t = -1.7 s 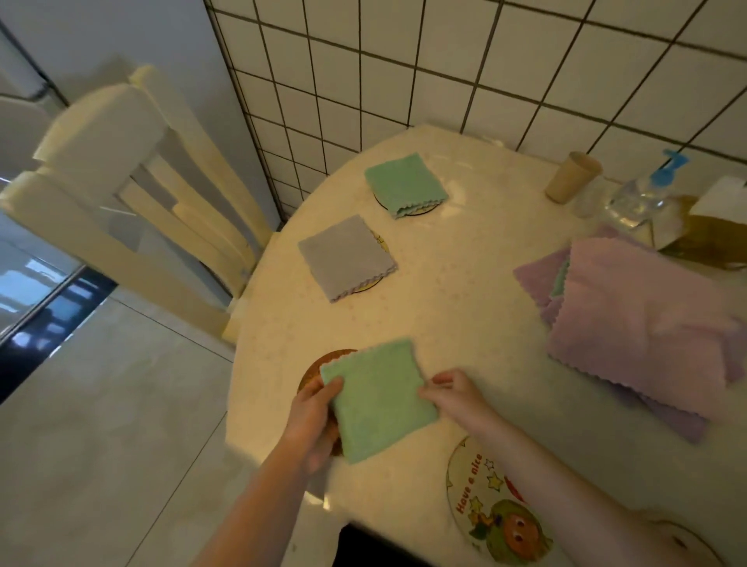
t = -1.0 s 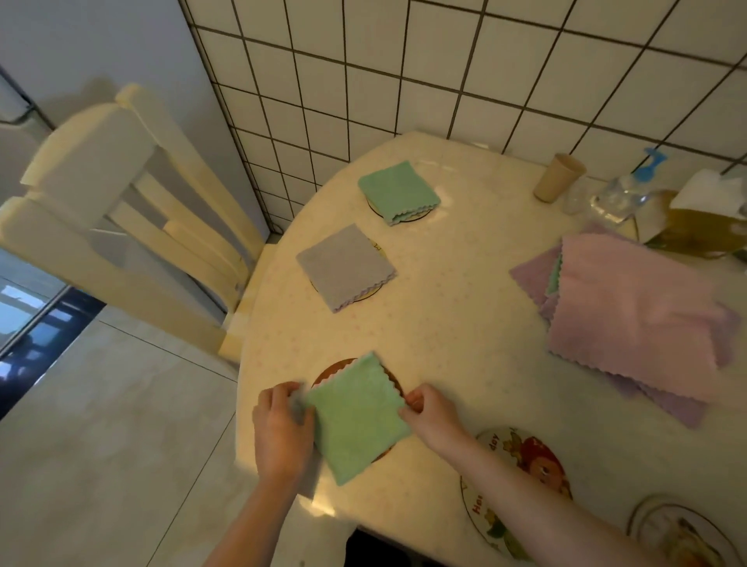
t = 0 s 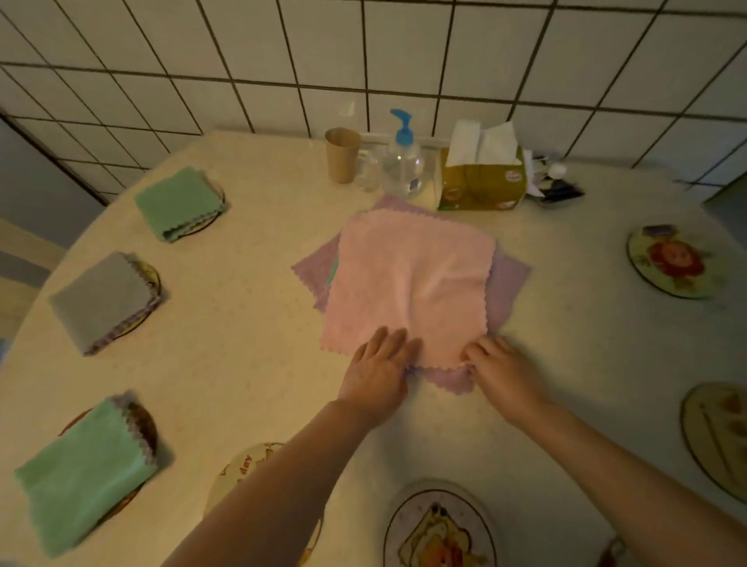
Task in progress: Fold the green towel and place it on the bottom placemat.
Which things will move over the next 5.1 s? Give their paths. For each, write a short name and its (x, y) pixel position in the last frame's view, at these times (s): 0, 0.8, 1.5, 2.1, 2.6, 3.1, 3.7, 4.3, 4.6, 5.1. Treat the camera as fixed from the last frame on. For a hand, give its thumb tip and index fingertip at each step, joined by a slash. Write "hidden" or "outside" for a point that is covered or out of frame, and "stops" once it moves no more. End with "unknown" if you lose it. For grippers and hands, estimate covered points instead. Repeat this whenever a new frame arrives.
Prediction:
green towel with pink underside: (411, 286) (413, 280) (350, 341) (293, 547) (315, 489) (318, 479) (318, 481) (326, 419) (329, 410) (334, 410)
left hand: (408, 374)/(418, 336) (406, 371)/(406, 340) (245, 383)/(267, 357) outside (208, 473)/(206, 488) (224, 437)/(226, 442) (235, 435)/(222, 429) (241, 344)/(237, 325) (304, 479)/(317, 433) (254, 439)/(245, 393)
right hand: (480, 393)/(474, 376) (464, 346)/(467, 343) (437, 424)/(426, 399) outside (407, 480)/(412, 467) (406, 441)/(411, 441) (389, 440)/(393, 427) (401, 431)/(401, 415) (366, 503)/(352, 473) (374, 561)/(346, 501)

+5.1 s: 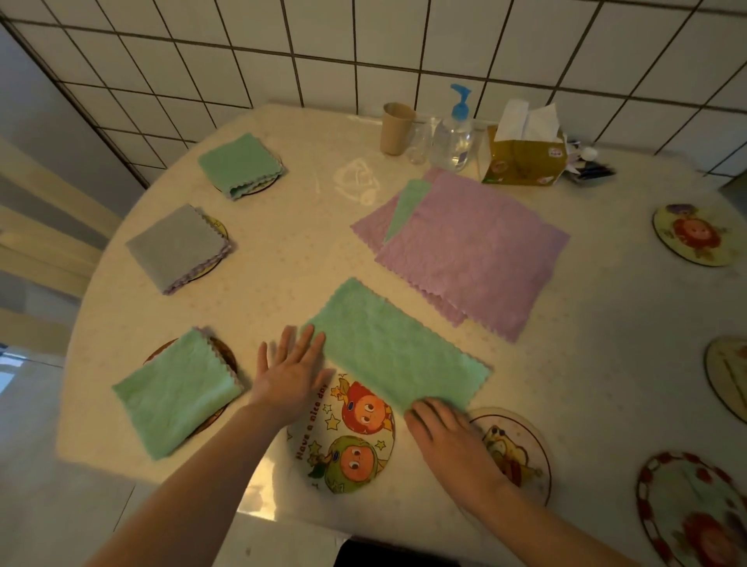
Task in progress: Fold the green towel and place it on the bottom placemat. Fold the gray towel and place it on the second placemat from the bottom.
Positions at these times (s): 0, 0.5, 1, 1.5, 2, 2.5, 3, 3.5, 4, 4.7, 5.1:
green towel with pink underside: (397, 348) (398, 350) (397, 425) (399, 383) (392, 375) (387, 372) (390, 375) (353, 414) (335, 441) (328, 435) (328, 435)
left hand: (330, 366)/(318, 329) (411, 424)/(411, 378) (378, 491)/(389, 449) (373, 363)/(373, 401) (352, 339)/(348, 352) (368, 367)/(339, 347) (364, 374)/(346, 373) (329, 422)/(320, 418) (301, 457)/(286, 457) (445, 358)/(454, 318) (470, 317)/(477, 289)
right hand: (440, 473)/(414, 423) (450, 453)/(415, 417) (472, 465)/(417, 442) (421, 392)/(418, 374) (414, 352)/(410, 353) (410, 347)/(425, 357) (408, 373)/(421, 363) (392, 409)/(408, 391) (384, 431)/(387, 420) (510, 342)/(517, 337) (502, 331)/(503, 330)

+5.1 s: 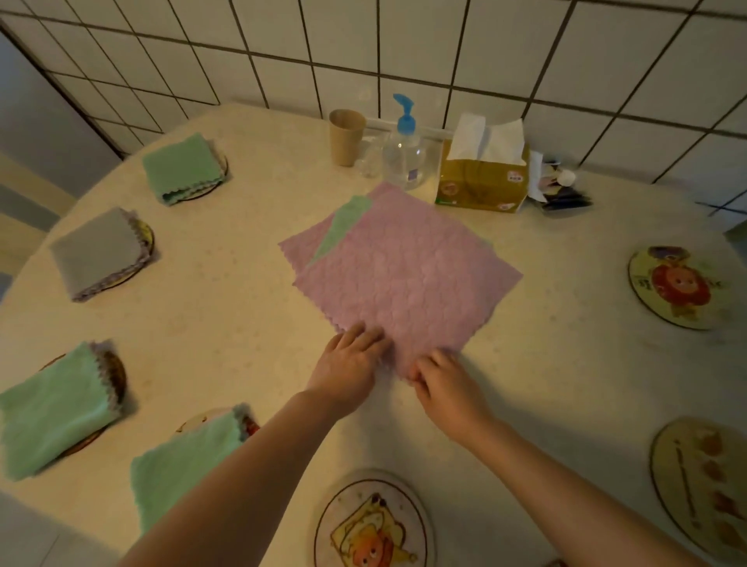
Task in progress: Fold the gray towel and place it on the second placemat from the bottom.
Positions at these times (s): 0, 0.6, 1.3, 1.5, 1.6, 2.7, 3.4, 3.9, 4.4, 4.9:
gray towel with purple underside: (406, 276) (405, 255) (414, 245) (420, 299) (415, 356) (401, 528) (401, 492) stops
left hand: (375, 362)/(392, 330) (365, 316)/(371, 281) (316, 260)/(331, 239) (307, 334)/(325, 308) (306, 396)/(320, 370) (297, 505)/(289, 508) (315, 431)/(311, 440) (309, 435)/(302, 413) outside/(377, 548) outside/(294, 530)
right hand: (412, 382)/(413, 380) (436, 300)/(432, 297) (543, 280)/(532, 286) (544, 385)/(541, 400) (531, 449)/(528, 466) outside (515, 495)/(513, 498) (531, 493)/(529, 496) outside outside

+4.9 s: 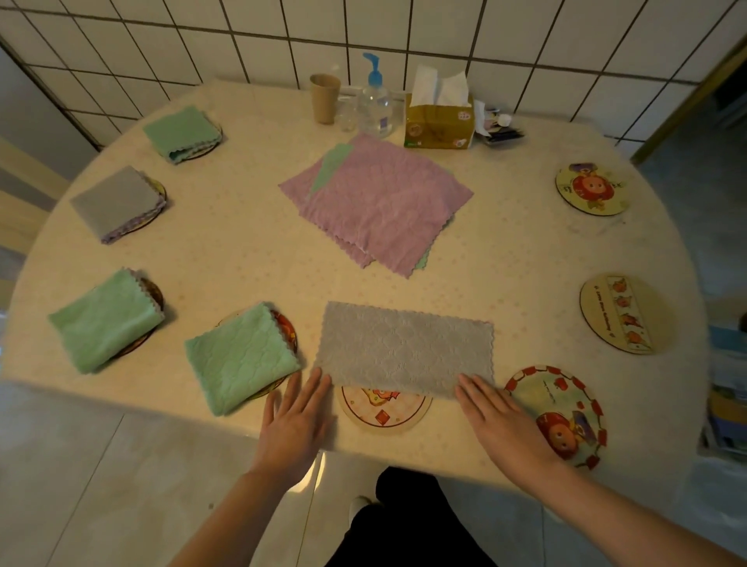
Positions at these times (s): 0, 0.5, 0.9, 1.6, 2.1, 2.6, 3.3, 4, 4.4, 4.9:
gray towel with purple underside: (405, 348) (404, 348) (405, 348) (429, 374) (424, 384) (409, 376) (406, 372) (404, 375) (401, 376) (385, 386)
left hand: (333, 413)/(326, 372) (362, 404)/(362, 368) (441, 443)/(431, 397) (489, 441)/(471, 407) (445, 415)/(451, 403) (379, 380)/(381, 389) (423, 403)/(390, 365) (387, 386)/(363, 367) (369, 376)/(343, 382) (343, 390)/(327, 392)
right hand: (506, 442)/(467, 391) (493, 435)/(465, 398) (494, 421)/(482, 402) (507, 437)/(500, 435) (496, 410)/(457, 397) (422, 343)/(422, 347) (416, 339)/(425, 336) (437, 363)/(438, 349) (425, 348)/(428, 353) (410, 361)/(419, 357)

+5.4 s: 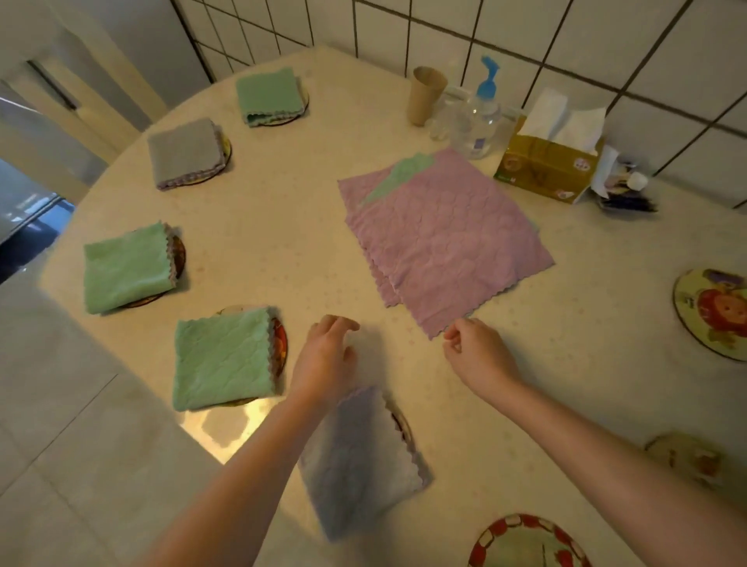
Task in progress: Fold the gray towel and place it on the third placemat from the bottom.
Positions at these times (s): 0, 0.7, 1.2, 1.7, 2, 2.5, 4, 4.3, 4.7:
gray towel with purple underside: (448, 240) (442, 215) (459, 209) (551, 433) (569, 527) (560, 485) (535, 423) (527, 418) (523, 418)
left hand: (346, 349)/(357, 328) (403, 271)/(410, 251) (384, 203)/(397, 183) (494, 519)/(479, 483) outside (505, 472)/(501, 471) (478, 385)/(471, 343) (547, 532)/(548, 474) (506, 507)/(478, 440)
right hand: (447, 340)/(449, 339) (445, 255)/(453, 258) (556, 249)/(562, 251) (684, 555)/(657, 537) outside (704, 515)/(701, 511) (664, 419)/(659, 397) (631, 546)/(577, 487) (639, 545)/(592, 488)

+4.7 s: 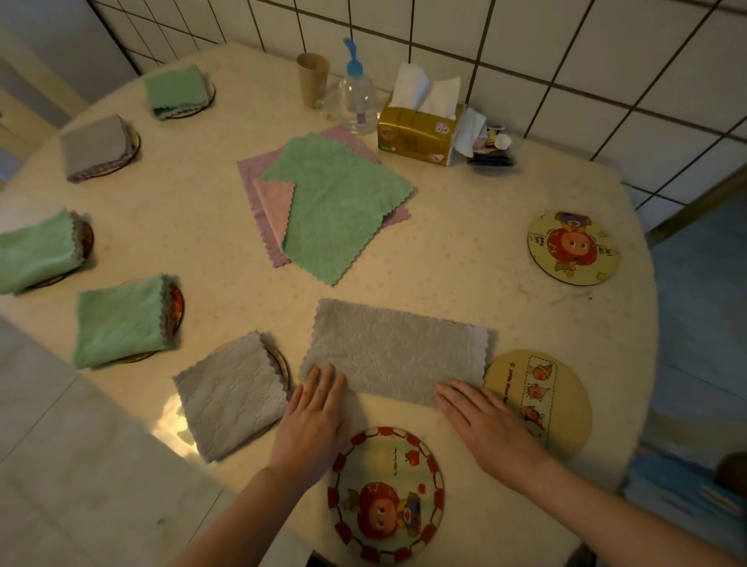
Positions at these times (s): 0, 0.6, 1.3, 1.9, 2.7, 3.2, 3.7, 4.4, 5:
gray towel with purple underside: (396, 352) (395, 353) (415, 460) (405, 427) (399, 411) (398, 405) (396, 405) (391, 441) (389, 499)
left hand: (350, 414)/(340, 367) (350, 404)/(338, 361) (399, 520)/(415, 476) (374, 462)/(361, 495) (354, 379)/(347, 387) (378, 408)/(366, 364) (374, 411)/(363, 370) (355, 420)/(349, 416) (333, 474)/(330, 467)
right hand: (481, 443)/(444, 400) (472, 419)/(435, 388) (471, 499)/(432, 464) (454, 485)/(430, 446) (419, 368)/(426, 366) (417, 365)/(431, 358) (432, 419)/(451, 386) (425, 437)/(430, 428) (431, 490)/(442, 482)

